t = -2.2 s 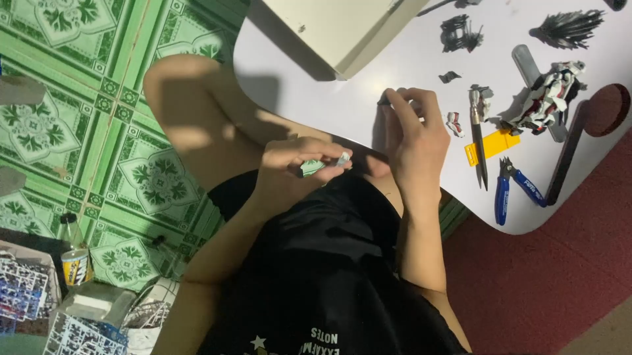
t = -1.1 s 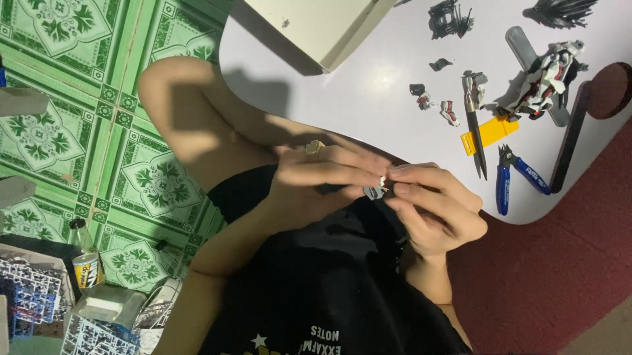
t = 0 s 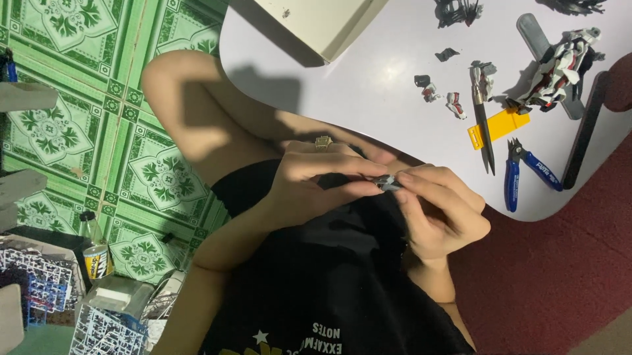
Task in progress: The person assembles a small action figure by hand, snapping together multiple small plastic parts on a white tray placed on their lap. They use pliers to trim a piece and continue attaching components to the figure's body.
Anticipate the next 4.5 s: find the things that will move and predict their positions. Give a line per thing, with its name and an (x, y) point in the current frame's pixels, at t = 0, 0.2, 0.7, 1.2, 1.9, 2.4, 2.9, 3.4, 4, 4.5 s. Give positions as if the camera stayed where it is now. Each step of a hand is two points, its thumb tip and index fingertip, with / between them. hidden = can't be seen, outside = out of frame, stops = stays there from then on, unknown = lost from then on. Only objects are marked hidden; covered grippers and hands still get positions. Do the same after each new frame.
small white and grey figure part: (386, 182) (385, 181) (379, 175) (381, 180) (379, 166) (382, 164) (383, 164) (381, 159) (378, 164) (388, 179)
small black armor piece: (394, 187) (396, 187) (398, 190) (420, 191) (402, 175) (407, 170) (414, 166) (405, 160) (405, 172) (413, 180)
left hand: (377, 191)/(384, 169) (377, 190)/(384, 169) (369, 179)/(378, 164) (372, 191)/(377, 173) (381, 176)/(390, 153) (368, 168)/(385, 150) (371, 169)/(387, 148) (376, 167)/(390, 142) (382, 164)/(388, 155) (384, 178)/(400, 171)
right hand: (398, 183)/(403, 178) (404, 183)/(406, 180) (403, 187)/(405, 187) (418, 191)/(417, 181) (405, 178)/(404, 165) (403, 170)/(405, 156) (417, 166)/(413, 152) (402, 162)/(403, 147) (396, 173)/(403, 166) (401, 178)/(411, 166)

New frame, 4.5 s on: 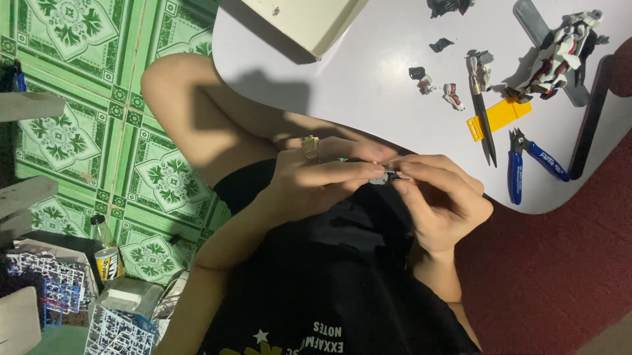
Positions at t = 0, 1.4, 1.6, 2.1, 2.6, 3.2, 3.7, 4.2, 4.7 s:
small white and grey figure part: (378, 177) (361, 133) (359, 131) (365, 140) (387, 164) (391, 161) (386, 154) (386, 157) (384, 164)
small black armor piece: (394, 176) (417, 107) stops
curved black armor piece: (440, 44) (440, 44) (440, 44) (434, 93) (457, 166) (437, 152) (413, 160) (399, 161) (410, 166)
left hand: (374, 176)/(389, 169) (355, 131)/(364, 128) (353, 123)/(361, 120) (361, 137)/(368, 133) (379, 167)/(388, 149) (386, 171)/(396, 149) (378, 153)/(393, 141) (377, 158)/(385, 151) (380, 163)/(378, 158)
right hand: (393, 177)/(403, 164) (417, 128)/(416, 120) (438, 106)/(437, 94) (423, 100)/(430, 89) (441, 161)/(453, 152) (430, 160)/(440, 140) (409, 162)/(416, 149) (404, 164)/(405, 157) (417, 169)/(426, 153)

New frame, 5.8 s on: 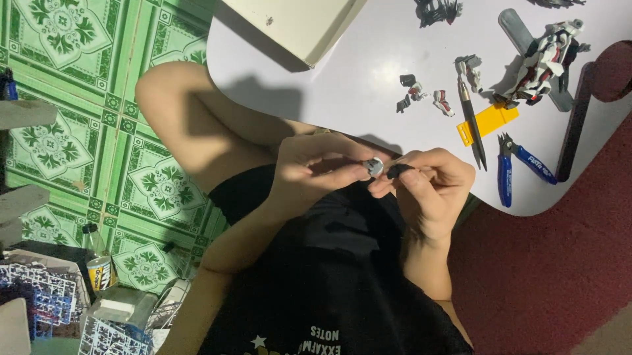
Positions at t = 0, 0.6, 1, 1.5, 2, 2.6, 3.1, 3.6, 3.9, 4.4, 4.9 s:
small white and grey figure part: (374, 167) (378, 165) (382, 165) (385, 164) (383, 164) (376, 170) (383, 188) (389, 194) (386, 193) (382, 184) (380, 173)
curved black armor piece: (397, 171) (388, 175) (390, 170) (392, 170) (392, 168) (385, 170) (393, 193) (401, 198) (397, 198) (389, 193) (389, 180)
left hand: (359, 180)/(363, 152) (367, 170)/(372, 155) (371, 170)/(382, 157) (375, 171)/(380, 154) (376, 173)/(381, 153) (369, 169)/(378, 161) (385, 198)/(384, 180) (387, 206)/(392, 195) (385, 209)/(388, 194) (379, 197)/(385, 184) (380, 180)/(386, 171)
right hand: (407, 172)/(404, 167) (398, 174)/(399, 173) (401, 169)/(400, 167) (403, 165)/(399, 163) (398, 164)/(395, 159) (386, 170)/(389, 165) (395, 186)/(400, 186) (402, 191)/(408, 192) (399, 190)/(402, 192) (396, 187)/(395, 188) (391, 174)/(393, 169)

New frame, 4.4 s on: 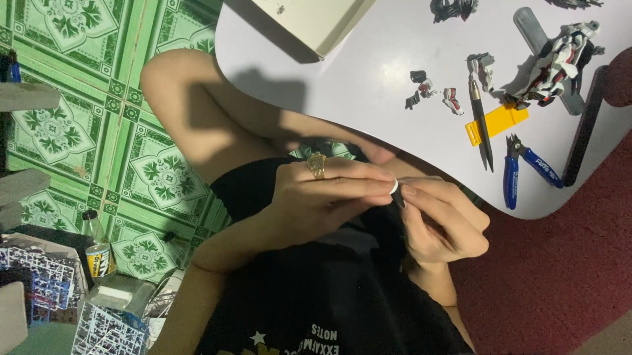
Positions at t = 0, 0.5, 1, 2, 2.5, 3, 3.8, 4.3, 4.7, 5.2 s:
small white and grey figure part: (393, 186) (391, 174) (393, 173) (399, 174) (406, 180) (412, 188) (407, 177) (408, 175) (401, 167) (418, 166)
curved black armor piece: (398, 195) (397, 181) (402, 170) (406, 177) (413, 181) (410, 193) (402, 181) (405, 175) (399, 167) (425, 171)
left hand: (388, 199)/(396, 187) (391, 182)/(397, 173) (399, 183)/(405, 162) (395, 180)/(402, 163) (396, 187)/(407, 174) (395, 202)/(406, 184) (403, 180)/(410, 179) (401, 170)/(403, 172) (391, 165)/(396, 168) (393, 172)/(424, 154)
right hand: (405, 189)/(404, 190) (400, 175)/(402, 170) (400, 173)/(409, 164) (412, 183)/(419, 184) (416, 189)/(419, 181) (410, 203)/(423, 189) (393, 186)/(414, 176) (394, 179)/(409, 177) (390, 174)/(403, 167) (418, 176)/(422, 158)

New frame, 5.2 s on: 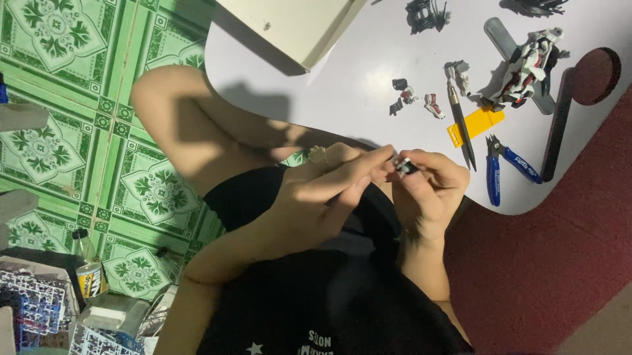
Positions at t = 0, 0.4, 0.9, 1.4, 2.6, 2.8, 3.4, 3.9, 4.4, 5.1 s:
small white and grey figure part: (402, 165) (397, 175) (387, 174) (393, 164) (387, 164) (385, 163) (386, 165) (383, 162) (383, 159) (377, 137)
curved black armor piece: (409, 169) (404, 177) (394, 175) (395, 168) (391, 161) (390, 160) (390, 162) (387, 164) (388, 160) (381, 138)
left hand: (372, 168)/(400, 150) (382, 186)/(380, 169) (389, 178)/(380, 173) (391, 167)/(389, 164) (374, 172)/(379, 172) (388, 189)/(379, 167) (376, 171)/(377, 162) (369, 166)/(372, 165) (370, 168)/(369, 150) (365, 146)/(368, 124)
right hand: (403, 174)/(405, 157) (398, 183)/(406, 161) (386, 185)/(399, 165) (391, 173)/(400, 155) (387, 167)/(396, 153) (384, 167)/(392, 156) (387, 170)/(390, 154) (382, 163)/(381, 150) (387, 158)/(382, 145) (381, 146)/(373, 114)

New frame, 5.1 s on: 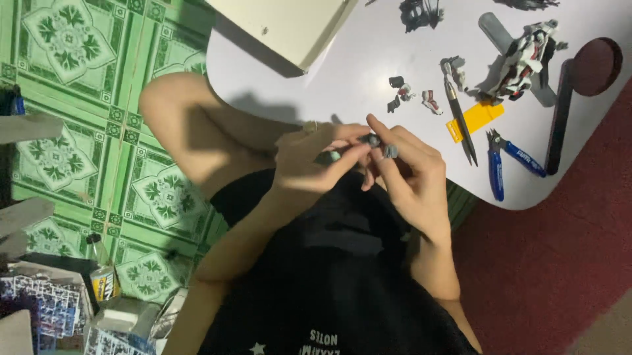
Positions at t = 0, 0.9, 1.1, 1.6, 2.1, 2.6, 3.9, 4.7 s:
small white and grey figure part: (372, 140) (359, 117) (367, 125) (383, 138) (443, 132) outside hidden outside
curved black armor piece: (376, 141) (362, 120) (370, 129) (382, 141) (442, 139) outside outside hidden
small grey joint cap: (390, 152) (402, 132) (397, 135) (395, 141) (470, 131) outside hidden hidden
left hand: (361, 149)/(363, 127) (359, 120)/(359, 103) (368, 134)/(364, 111) (381, 149)/(378, 127) (424, 150)/(439, 117) (605, 105)/outside unknown
right hand: (377, 149)/(368, 118) (402, 131)/(407, 93) (401, 139)/(411, 114) (403, 144)/(410, 133) (472, 140)/(476, 130) outside outside unknown

